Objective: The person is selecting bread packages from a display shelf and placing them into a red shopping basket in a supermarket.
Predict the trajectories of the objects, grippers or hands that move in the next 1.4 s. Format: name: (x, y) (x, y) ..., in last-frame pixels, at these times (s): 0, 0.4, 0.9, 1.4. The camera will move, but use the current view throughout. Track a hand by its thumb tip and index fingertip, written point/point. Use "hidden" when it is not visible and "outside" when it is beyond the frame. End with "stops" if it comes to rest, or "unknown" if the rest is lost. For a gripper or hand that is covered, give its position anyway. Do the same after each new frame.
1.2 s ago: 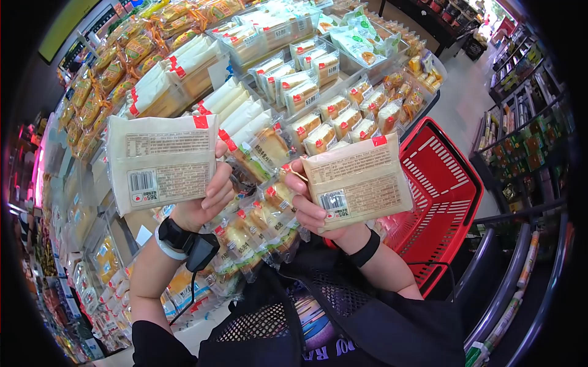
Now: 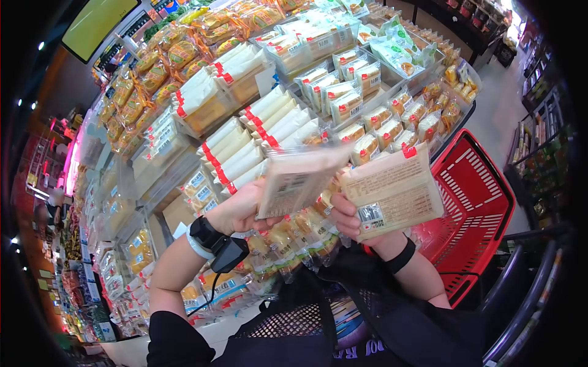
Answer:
white bread package: (300, 178) (307, 160) (280, 168) (280, 171)
beige bread package: (390, 193) (390, 197) (356, 263) (304, 205)
left hand: (283, 187)/(295, 197) (267, 174)/(293, 182) (261, 172)/(265, 159) (259, 182)/(226, 146)
right hand: (373, 173)/(339, 175) (371, 180)/(351, 196) (329, 241)/(326, 241) (333, 229)/(326, 207)

